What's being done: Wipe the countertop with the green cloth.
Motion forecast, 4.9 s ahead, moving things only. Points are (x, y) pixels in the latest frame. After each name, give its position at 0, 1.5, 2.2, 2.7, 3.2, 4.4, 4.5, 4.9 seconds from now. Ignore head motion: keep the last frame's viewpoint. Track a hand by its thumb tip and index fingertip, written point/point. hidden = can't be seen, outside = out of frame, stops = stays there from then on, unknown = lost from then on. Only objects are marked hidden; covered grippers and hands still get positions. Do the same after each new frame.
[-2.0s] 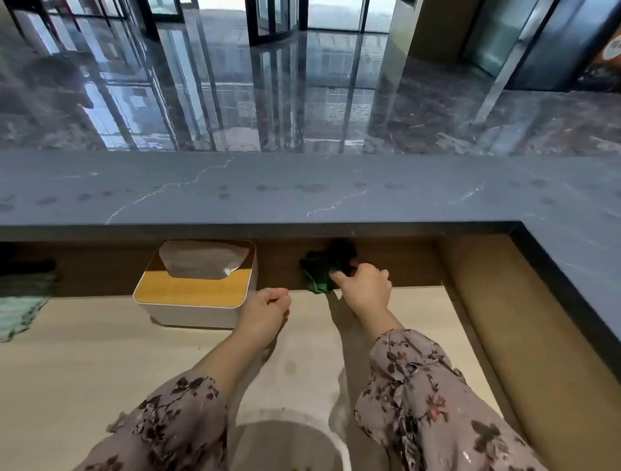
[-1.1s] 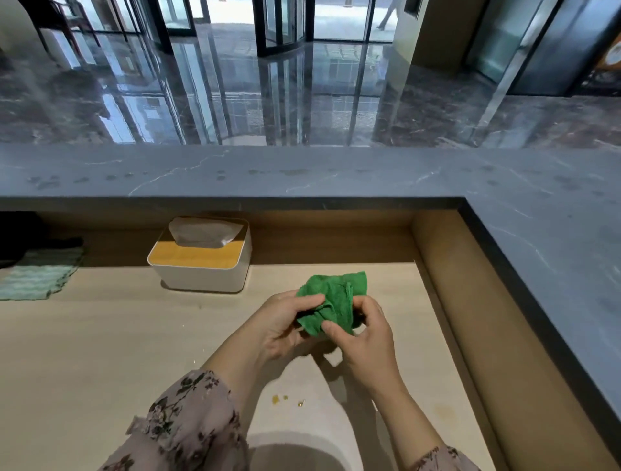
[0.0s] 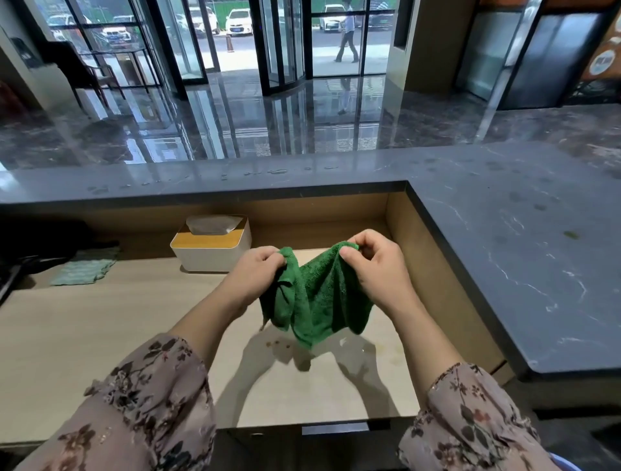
green cloth: (315, 294) (299, 292) (287, 302) (348, 336) (403, 353) (370, 321) (325, 312) (263, 311)
left hand: (282, 261)/(287, 271) (267, 283)/(250, 286) (292, 286)/(282, 285) (319, 353)/(330, 340) (228, 365)/(219, 325) (210, 383)/(212, 340) (210, 382)/(207, 332) (210, 384)/(206, 337)
right hand: (342, 248)/(347, 255) (311, 263)/(312, 255) (307, 299)/(303, 301) (351, 325)/(343, 321) (389, 354)/(408, 332) (352, 317)/(372, 301) (307, 306)/(326, 288) (254, 313)/(263, 293)

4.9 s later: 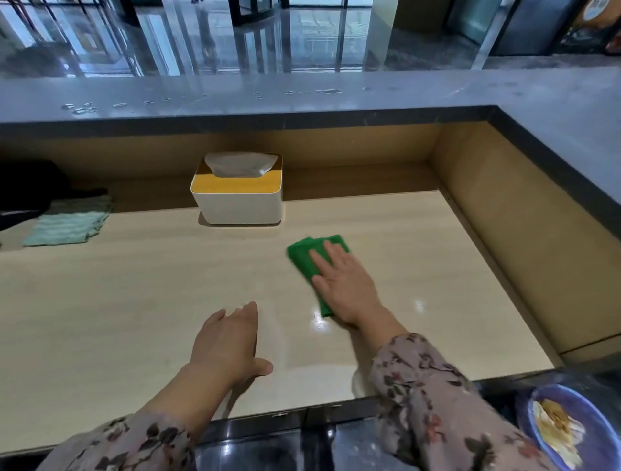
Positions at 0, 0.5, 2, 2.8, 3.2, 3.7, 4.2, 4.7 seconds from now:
green cloth: (321, 269) (439, 316) (432, 273) (359, 203) (396, 184) (376, 179) (378, 209) (242, 258)
left hand: (276, 358)/(256, 303) (275, 361)/(258, 322) (288, 330)/(271, 300) (308, 286)/(287, 244) (310, 282)/(288, 227) (310, 282)/(288, 227) (293, 277)/(276, 229) (117, 291)/(120, 263)
right hand: (314, 272)/(315, 248) (418, 309)/(441, 290) (421, 277)/(431, 251) (357, 199)/(355, 192) (383, 188)/(397, 177) (368, 183)/(369, 170) (363, 209)/(371, 193) (218, 257)/(236, 231)

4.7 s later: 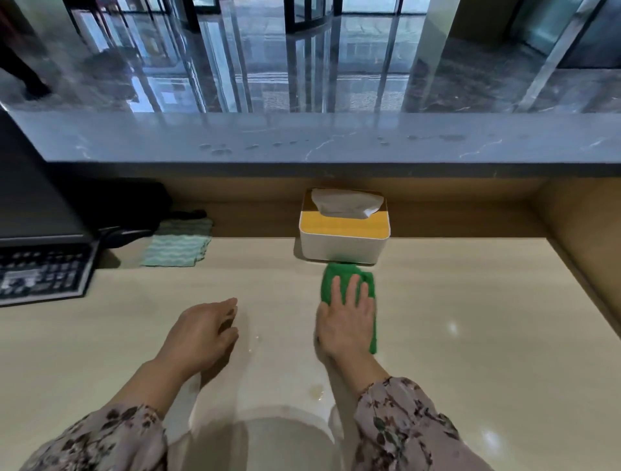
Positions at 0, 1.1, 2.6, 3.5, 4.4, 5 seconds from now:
green cloth: (348, 301) (290, 351) (306, 418) (186, 318) (325, 309) (423, 282)
left hand: (238, 327)/(236, 296) (142, 346)/(133, 380) (136, 357)/(139, 361) (128, 343)/(132, 325) (286, 270)/(280, 244) (335, 238)/(338, 215)
right hand: (326, 298)/(341, 272) (269, 345)/(293, 316) (287, 435)/(309, 377) (175, 329)/(175, 297) (320, 325)/(318, 295) (417, 286)/(416, 260)

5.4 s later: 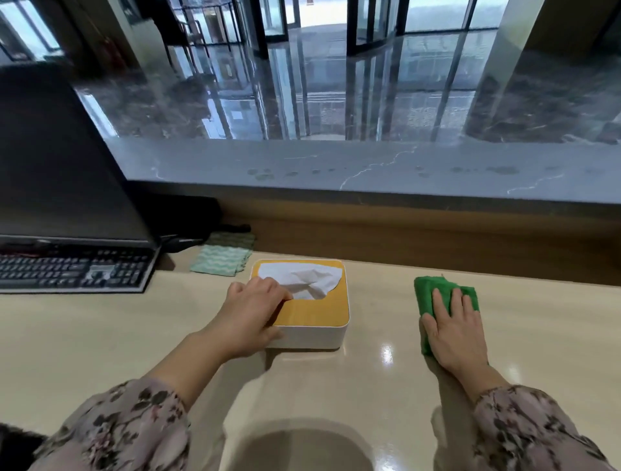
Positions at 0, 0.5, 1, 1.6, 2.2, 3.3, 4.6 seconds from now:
green cloth: (445, 310) (368, 295) (322, 264) (259, 267) (417, 254) (455, 322) (469, 286)
white tissue box with yellow lid: (300, 302) (258, 339) (262, 340) (261, 344) (258, 340) (257, 319) (257, 319)
left hand: (290, 323)/(296, 293) (242, 374)/(245, 327) (272, 304)/(274, 284) (269, 304)/(272, 288) (269, 301)/(272, 287) (332, 289)/(321, 274) (366, 240)/(353, 226)
right hand: (429, 307)/(441, 287) (349, 295)/(360, 273) (316, 268)/(314, 250) (260, 276)/(249, 261) (404, 251)/(415, 234) (433, 312)/(452, 290) (460, 271)/(448, 271)

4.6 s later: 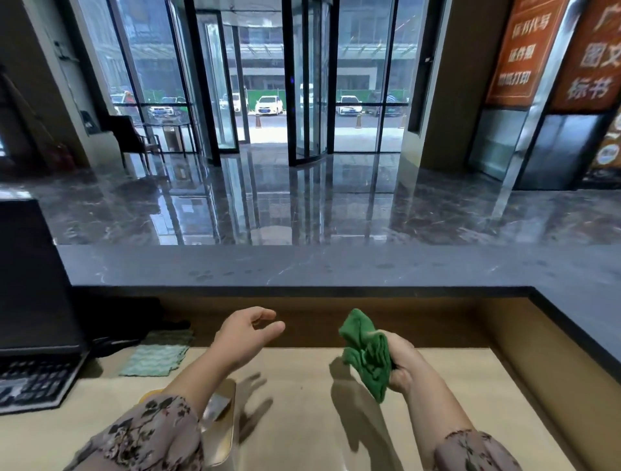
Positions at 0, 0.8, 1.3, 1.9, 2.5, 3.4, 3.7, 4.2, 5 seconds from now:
green cloth: (367, 353) (371, 258) (240, 266) (343, 255) (197, 260) (255, 253) (148, 259) (192, 251) (119, 258)
left hand: (284, 323)/(276, 312) (248, 314)/(236, 299) (202, 303)/(181, 283) (196, 294)/(179, 283) (192, 306)/(172, 282) (143, 308)/(137, 297) (103, 289)/(99, 289) (106, 273)/(110, 277) (91, 277)/(96, 279)
right hand: (358, 342)/(352, 343) (359, 255)/(366, 243) (224, 263)/(230, 248) (336, 250)/(346, 241) (187, 258)/(193, 244) (239, 251)/(256, 240) (130, 259)/(144, 244) (182, 247)/(194, 236) (105, 262)/(109, 247)

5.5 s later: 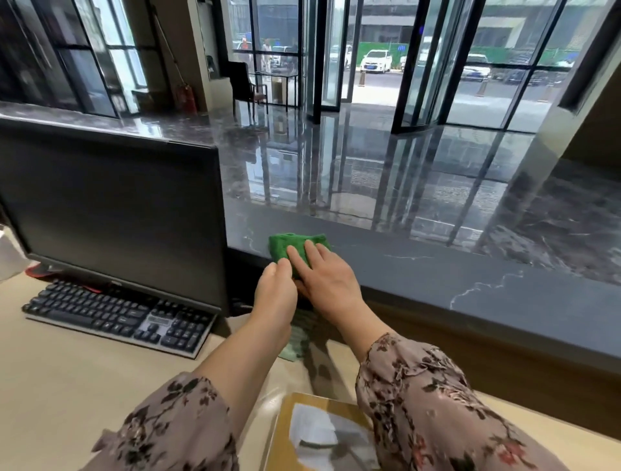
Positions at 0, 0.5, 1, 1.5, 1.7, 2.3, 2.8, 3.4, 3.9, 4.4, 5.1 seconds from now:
green cloth: (298, 253) (425, 285) (599, 314) (457, 268) (520, 277) (580, 310) (567, 323) (606, 337) outside outside outside
left hand: (285, 259)/(289, 257) (383, 277)/(368, 274) (472, 313)/(460, 292) (467, 310)/(457, 302) (474, 312)/(455, 313) (463, 324)/(459, 293) (464, 331)/(465, 298) (532, 365)/(532, 307) outside outside outside
right hand: (302, 296)/(301, 261) (428, 320)/(425, 287) (598, 312)/(606, 294) (449, 267)/(451, 244) (515, 273)/(519, 252) (565, 305)/(573, 283) (572, 373)/(574, 324) (591, 341)/(596, 307) outside outside outside

